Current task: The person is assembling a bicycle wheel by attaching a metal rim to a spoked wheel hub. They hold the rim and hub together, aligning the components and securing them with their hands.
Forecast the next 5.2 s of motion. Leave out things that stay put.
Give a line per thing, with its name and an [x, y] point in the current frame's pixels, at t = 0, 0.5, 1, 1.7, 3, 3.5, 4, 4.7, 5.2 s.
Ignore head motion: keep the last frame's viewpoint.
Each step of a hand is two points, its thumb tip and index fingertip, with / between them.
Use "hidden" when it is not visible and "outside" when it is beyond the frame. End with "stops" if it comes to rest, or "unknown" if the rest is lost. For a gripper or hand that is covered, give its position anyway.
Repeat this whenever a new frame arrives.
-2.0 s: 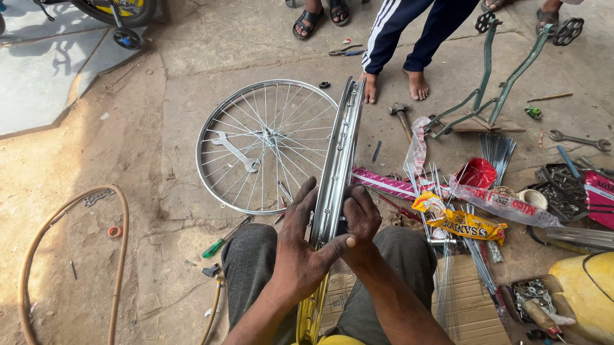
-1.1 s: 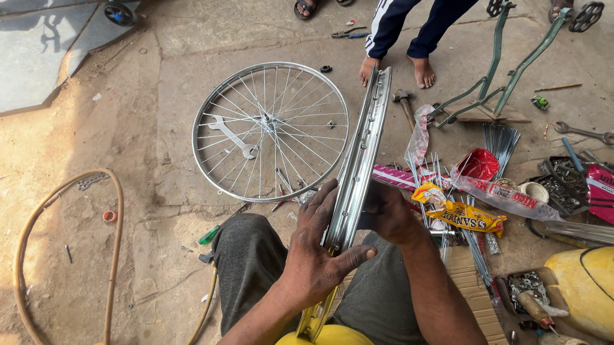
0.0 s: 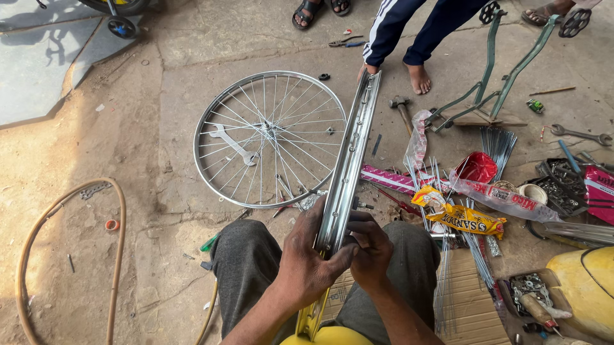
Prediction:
small metal spoke key: hidden hidden hidden [353, 221] [353, 195] hidden hidden hidden hidden
left hand: [351, 252]/[324, 196] [340, 283]/[323, 234] [346, 259]/[316, 204] [366, 252]/[328, 186] [358, 247]/[316, 189] [364, 251]/[324, 190] [367, 258]/[325, 198] [348, 277]/[316, 230] [340, 290]/[310, 242]
right hand: [346, 241]/[348, 229] [350, 215]/[358, 206] [354, 220]/[346, 209] [334, 214]/[343, 207] [337, 184]/[340, 183] [344, 193]/[335, 180] [337, 197]/[345, 198] [333, 231]/[336, 214] [329, 238]/[337, 219]

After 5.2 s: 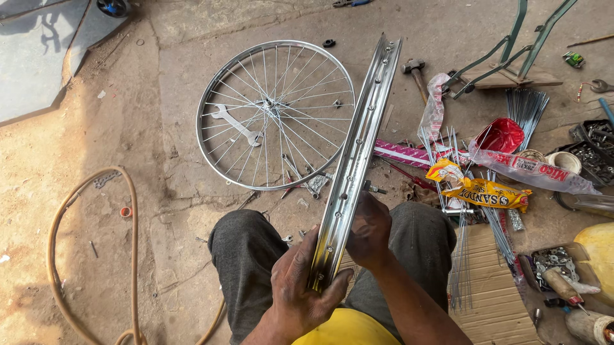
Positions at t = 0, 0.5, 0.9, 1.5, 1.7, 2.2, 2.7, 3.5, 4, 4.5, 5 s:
left hand: [345, 275]/[311, 228] [355, 254]/[327, 204] [355, 272]/[321, 225] [355, 256]/[321, 202] [355, 258]/[322, 203] [353, 257]/[322, 204] [352, 255]/[319, 204] [352, 257]/[323, 205] [357, 259]/[332, 206] [351, 253]/[324, 200] [344, 249]/[314, 194]
right hand: [332, 223]/[339, 203] [367, 211]/[372, 200] [352, 219]/[359, 210] [358, 187]/[346, 171] [349, 203]/[349, 177] [342, 175]/[356, 181] [353, 204]/[355, 195] [334, 192]/[328, 188] [372, 162]/[339, 178] [358, 199]/[341, 186] [344, 198]/[349, 192]

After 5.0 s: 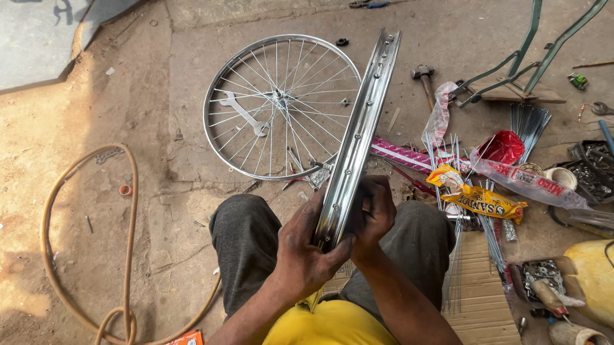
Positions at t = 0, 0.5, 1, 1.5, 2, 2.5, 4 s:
silver spoked bicycle wheel: [353, 155] [349, 155] [357, 156] [367, 150] [359, 152] [352, 157] [351, 149]
left hand: [349, 239]/[324, 183] [353, 241]/[322, 182] [353, 235]/[333, 184] [378, 249]/[335, 181] [370, 250]/[330, 184] [365, 252]/[320, 182] [344, 220]/[323, 172]
right hand: [352, 191]/[358, 185] [360, 187]/[356, 178] [358, 198]/[355, 188] [366, 220]/[366, 185] [345, 216]/[353, 186] [334, 219]/[344, 185] [355, 167]/[350, 162]

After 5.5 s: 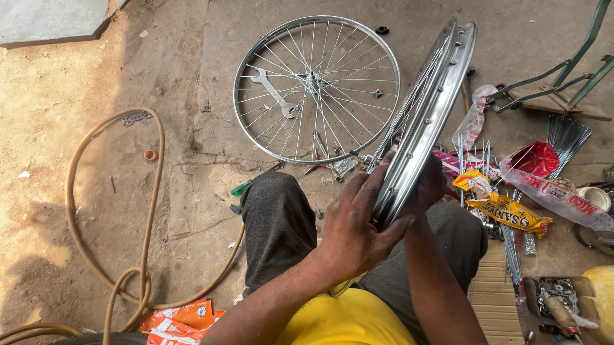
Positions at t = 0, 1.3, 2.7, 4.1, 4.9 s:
silver spoked bicycle wheel: [414, 139] [400, 142] [409, 146] [385, 144] [397, 147]
left hand: [407, 223]/[381, 158] [408, 231]/[369, 164] [406, 240]/[374, 174] [387, 219]/[363, 164] [401, 237]/[366, 173]
right hand: [412, 156]/[409, 147] [380, 197]/[390, 175] [393, 180]/[394, 150] [380, 177]/[381, 168] [388, 170]/[387, 177]

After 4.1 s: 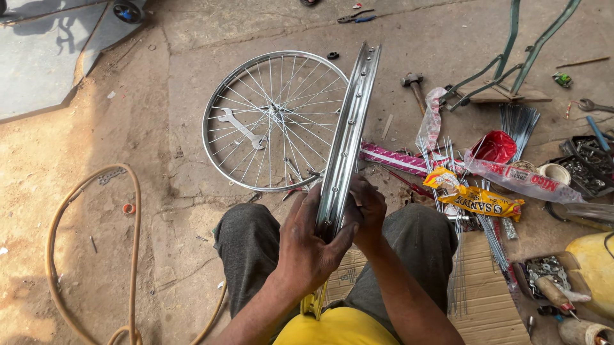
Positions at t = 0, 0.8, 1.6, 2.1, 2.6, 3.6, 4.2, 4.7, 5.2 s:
silver spoked bicycle wheel: [342, 158] [354, 160] [352, 156] [352, 155] [358, 158] [346, 155] stops
small metal spoke key: hidden hidden hidden [361, 195] hidden hidden hidden [357, 172] hidden
left hand: [352, 228]/[322, 180] [367, 243]/[328, 187] [362, 228]/[327, 174] [365, 235]/[327, 180] [363, 249]/[323, 193] [356, 232]/[319, 181] [358, 238]/[319, 184] [358, 237]/[320, 183] [358, 244]/[317, 186]
right hand: [346, 189]/[345, 181] [351, 182]/[351, 189] [355, 181]/[345, 169] [347, 186]/[347, 180] [368, 186]/[372, 178] [335, 206]/[330, 178] [337, 188]/[342, 180] [349, 177]/[349, 167] [345, 212]/[342, 197]

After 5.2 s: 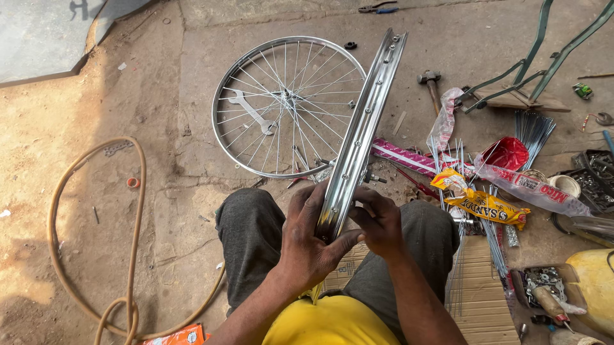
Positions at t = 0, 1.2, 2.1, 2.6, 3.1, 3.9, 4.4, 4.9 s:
left hand: [364, 239]/[327, 178] [363, 224]/[336, 178] [354, 228]/[321, 178] [364, 236]/[316, 173] [360, 239]/[325, 174] [360, 239]/[315, 171] [346, 249]/[317, 204] [366, 216]/[335, 161]
right hand: [352, 207]/[349, 192] [365, 172]/[357, 159] [348, 204]/[359, 192] [336, 199]/[342, 179] [337, 210]/[335, 196] [339, 205]/[342, 185] [342, 192]/[345, 186] [360, 176]/[354, 166]

